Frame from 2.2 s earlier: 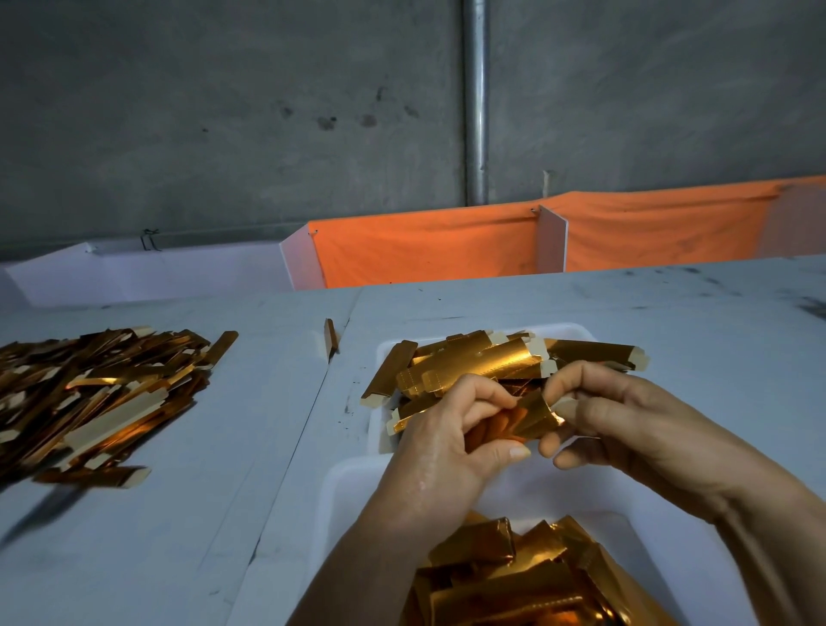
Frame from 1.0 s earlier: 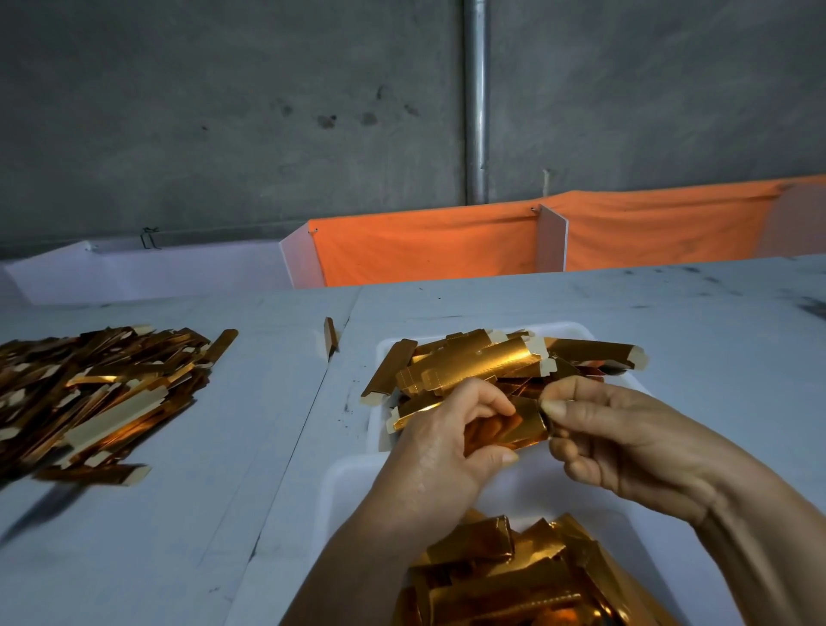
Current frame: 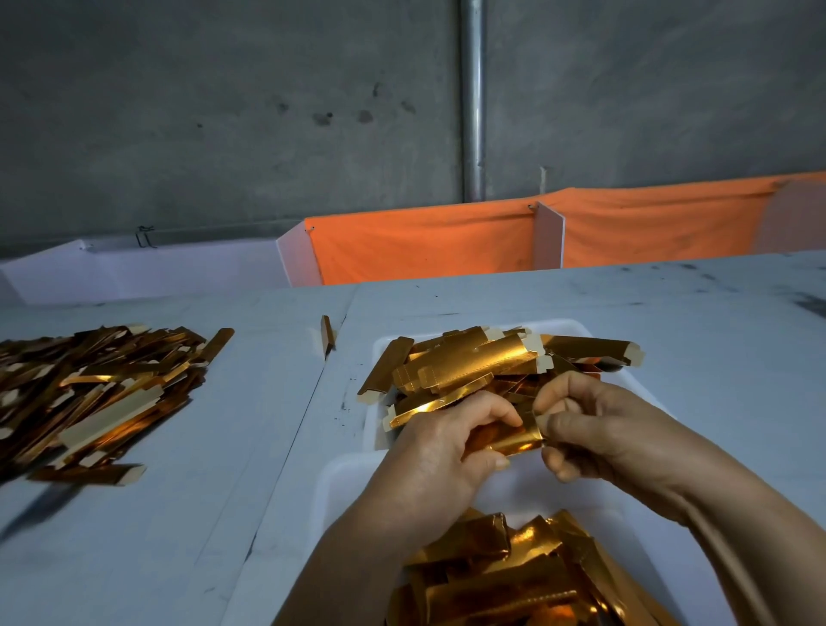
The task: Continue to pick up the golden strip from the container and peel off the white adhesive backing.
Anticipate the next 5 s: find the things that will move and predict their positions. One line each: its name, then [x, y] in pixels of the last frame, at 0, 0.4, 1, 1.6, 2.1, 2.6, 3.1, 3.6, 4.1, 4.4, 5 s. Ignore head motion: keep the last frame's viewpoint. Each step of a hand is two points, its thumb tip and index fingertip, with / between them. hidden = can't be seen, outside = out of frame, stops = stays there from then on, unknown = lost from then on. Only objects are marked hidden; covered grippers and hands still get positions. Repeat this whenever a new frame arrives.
golden foil strip: [508, 435] [510, 431] [519, 420] [508, 411] [498, 398] [502, 434] [492, 420] [507, 423] [512, 429] [507, 428] [496, 426]
left hand: [513, 453]/[532, 414] [517, 449]/[532, 409] [517, 444]/[530, 400] [523, 434]/[519, 365] [491, 394]/[475, 346] [493, 411]/[509, 392] [524, 434]/[503, 362] [508, 410]/[523, 360] [519, 420]/[516, 399] [537, 430]/[523, 390] [540, 438]/[519, 386]
right hand: [532, 426]/[527, 414] [545, 414]/[524, 409] [566, 414]/[524, 396] [541, 375]/[513, 423] [508, 464]/[502, 428] [525, 381]/[514, 392] [516, 410]/[508, 412] [517, 413]/[497, 420] [512, 409]/[498, 422] [514, 406]/[502, 424] [539, 405]/[527, 399]

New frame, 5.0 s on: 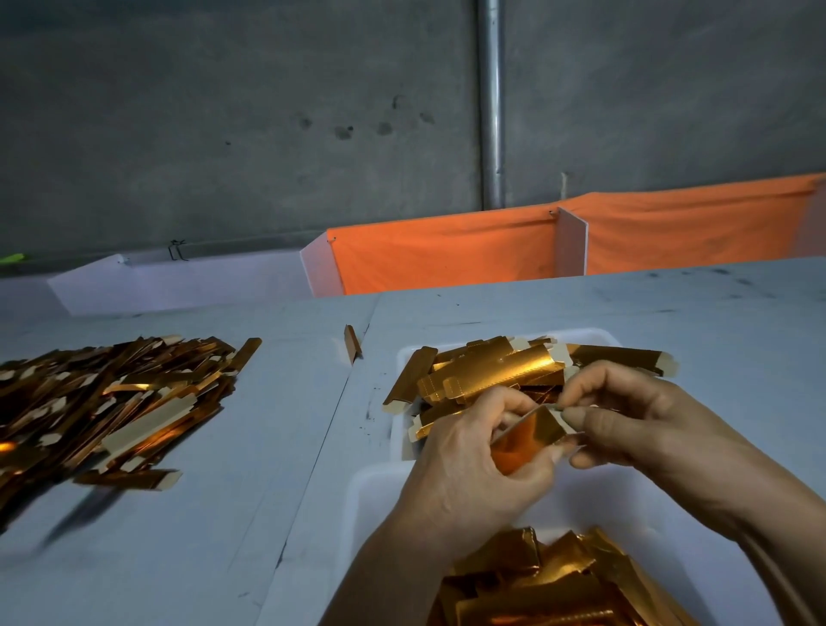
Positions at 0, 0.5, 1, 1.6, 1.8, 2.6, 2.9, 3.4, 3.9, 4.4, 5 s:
golden foil strip: [525, 439] [526, 446] [519, 441] [518, 430] [523, 439] [525, 445] [527, 450] [524, 450] [528, 456] [522, 453] [537, 438]
left hand: [571, 452]/[549, 398] [566, 460]/[554, 415] [558, 445]/[542, 388] [550, 436]/[535, 409] [559, 450]/[544, 399] [559, 460]/[550, 393] [562, 464]/[552, 396] [558, 468]/[547, 401] [564, 473]/[551, 422] [557, 463]/[556, 416] [549, 447]/[551, 402]
right hand: [570, 418]/[557, 411] [558, 433]/[561, 425] [543, 429]/[521, 422] [562, 408]/[545, 386] [561, 426]/[550, 400] [553, 441]/[549, 426] [551, 441]/[546, 436] [561, 425]/[536, 424] [561, 450]/[552, 437] [551, 443]/[546, 434] [561, 421]/[548, 421]

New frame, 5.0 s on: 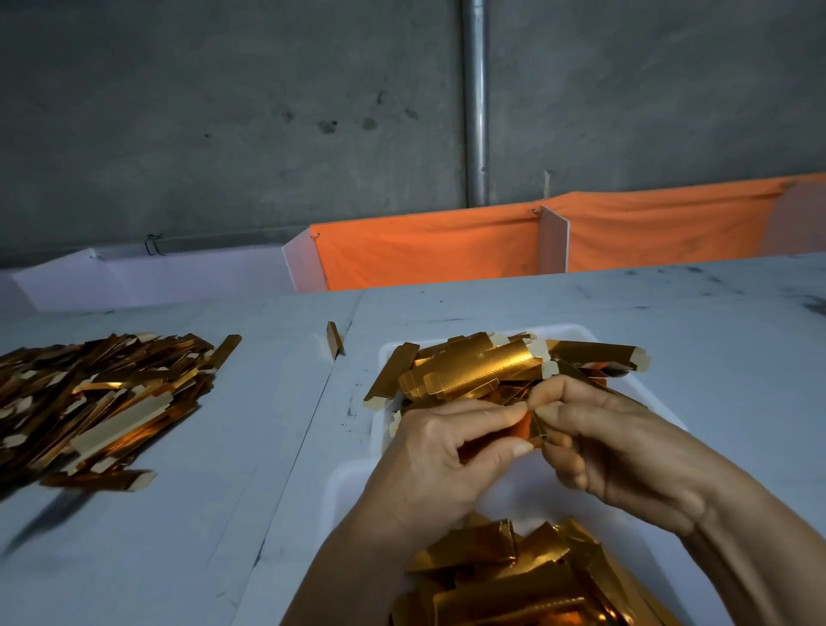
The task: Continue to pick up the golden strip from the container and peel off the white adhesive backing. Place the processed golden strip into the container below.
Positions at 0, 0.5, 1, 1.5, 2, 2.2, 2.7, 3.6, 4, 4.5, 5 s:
golden foil strip: [514, 431] [511, 429] [532, 439] [503, 542] hidden hidden hidden hidden hidden hidden hidden
golden foil strip: [478, 367] [478, 367] [478, 367] [478, 367] [457, 363] [454, 356] [503, 350] [506, 402] [522, 403] [529, 422] [504, 414]
left hand: [523, 440]/[527, 395] [525, 439]/[523, 421] [534, 453]/[525, 438] [532, 454]/[532, 451] [517, 444]/[525, 409] [487, 433]/[480, 379] [495, 413]/[505, 372] [525, 420]/[507, 352] [524, 419]/[518, 355] [516, 444]/[526, 404] [523, 434]/[526, 390]
right hand: [536, 414]/[524, 415] [532, 411]/[513, 415] [534, 415]/[508, 429] [543, 374]/[527, 358] [499, 359]/[494, 343] [517, 359]/[502, 356] [570, 349]/[572, 337] [532, 379]/[521, 385] [533, 410]/[512, 401] [532, 427]/[522, 433] [529, 406]/[518, 407]

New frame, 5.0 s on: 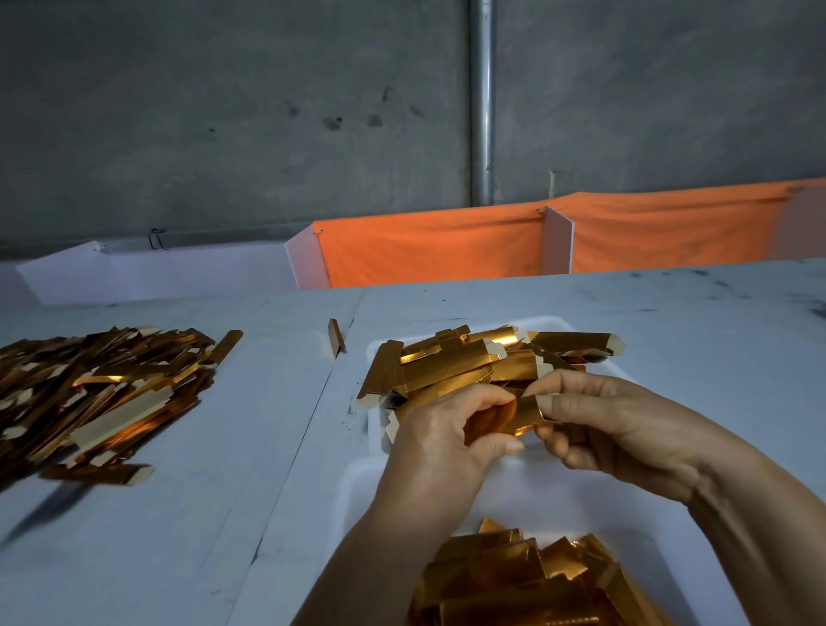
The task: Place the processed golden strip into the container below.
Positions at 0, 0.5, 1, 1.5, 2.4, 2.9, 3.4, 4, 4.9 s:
golden foil strip: [507, 417] [504, 409] [506, 407] [505, 416] [505, 417] [511, 422] [513, 429] [516, 420] [527, 428]
left hand: [525, 437]/[529, 392] [528, 429]/[522, 387] [523, 426]/[515, 387] [527, 432]/[527, 405] [524, 436]/[526, 408] [524, 441]/[526, 414] [518, 442]/[541, 405] [520, 435]/[542, 393] [523, 431]/[558, 364]
right hand: [532, 408]/[521, 410] [544, 379]/[534, 398] [544, 389]/[542, 382] [536, 409]/[540, 407] [537, 410]/[528, 404] [535, 416]/[528, 403] [535, 419]/[523, 403] [539, 394]/[532, 392] [541, 417]/[500, 417]

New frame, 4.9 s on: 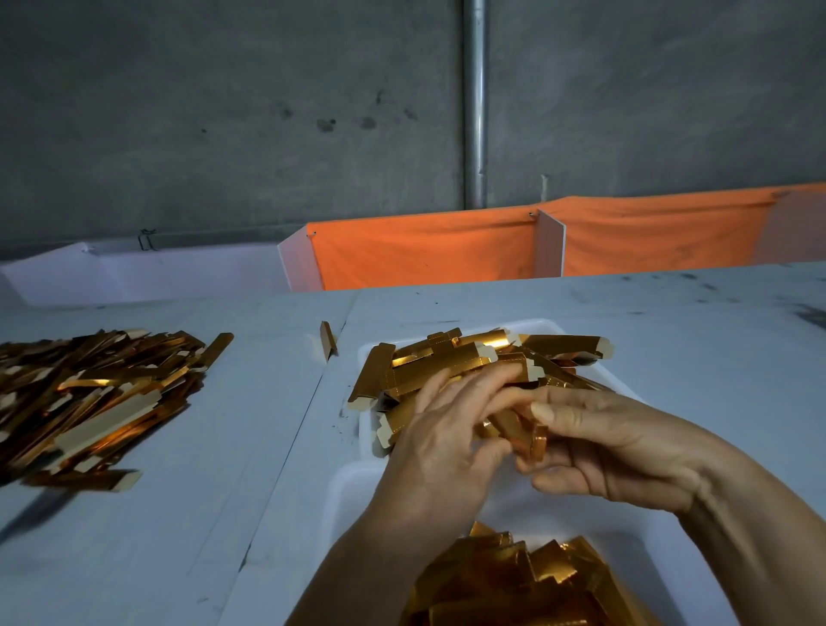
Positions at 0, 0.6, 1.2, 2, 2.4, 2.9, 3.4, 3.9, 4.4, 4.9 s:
golden foil strip: [516, 431] [474, 444] [497, 429] [500, 435] [504, 432] [495, 419] [491, 423] [496, 437] stops
left hand: [513, 434]/[547, 367] [471, 407]/[472, 385] [528, 433]/[506, 366] [504, 408]/[518, 387] [514, 420]/[516, 377] [515, 430]/[508, 376] [513, 433]/[508, 381] [520, 451]/[517, 391] [517, 455]/[519, 397] [518, 458]/[522, 409]
right hand: [530, 420]/[491, 421] [497, 426]/[505, 432] [515, 396]/[509, 403] [504, 414]/[500, 426] [508, 421]/[501, 427] [533, 395]/[515, 377] [517, 404]/[515, 399] [514, 414]/[511, 409] [525, 433]/[512, 417] [524, 431]/[515, 418]

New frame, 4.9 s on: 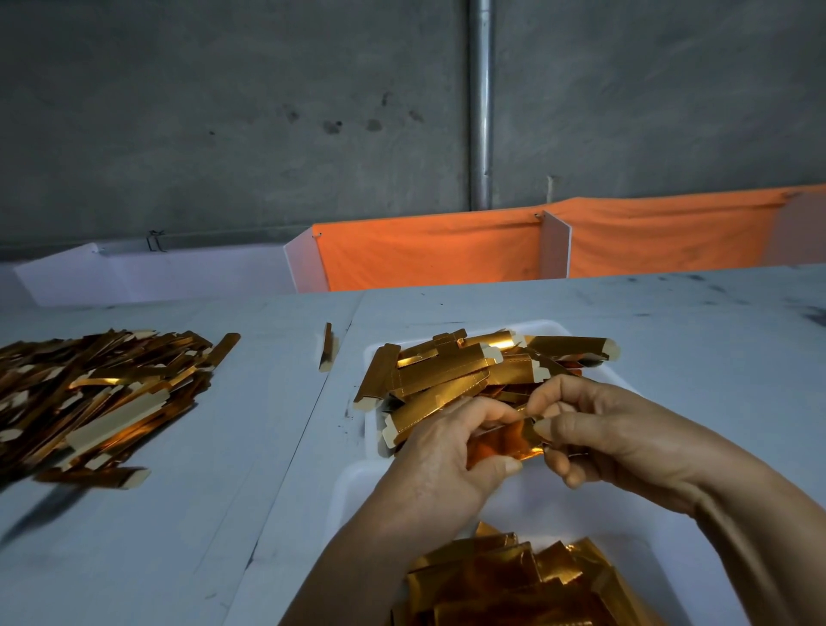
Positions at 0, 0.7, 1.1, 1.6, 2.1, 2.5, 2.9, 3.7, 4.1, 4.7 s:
golden foil strip: [503, 441] [496, 432] [494, 436] [505, 430] [521, 426] [521, 439] [502, 543] [496, 580] stops
golden foil strip: hidden hidden hidden hidden hidden hidden hidden [517, 366] [503, 363] [506, 390]
left hand: [523, 458]/[528, 409] [513, 446]/[523, 399] [514, 449]/[520, 418] [515, 441]/[526, 412] [510, 439]/[516, 416] [519, 456]/[518, 434] [549, 499]/[545, 485] [509, 441]/[507, 458] [470, 415]/[470, 431] [449, 408]/[447, 380]
right hand: [530, 431]/[520, 419] [526, 408]/[519, 400] [517, 421]/[513, 411] [532, 411]/[512, 407] [543, 418]/[508, 414] [537, 426]/[512, 426] [549, 379]/[533, 409] [494, 400]/[479, 395] [472, 401]/[458, 383] [544, 366]/[544, 348]

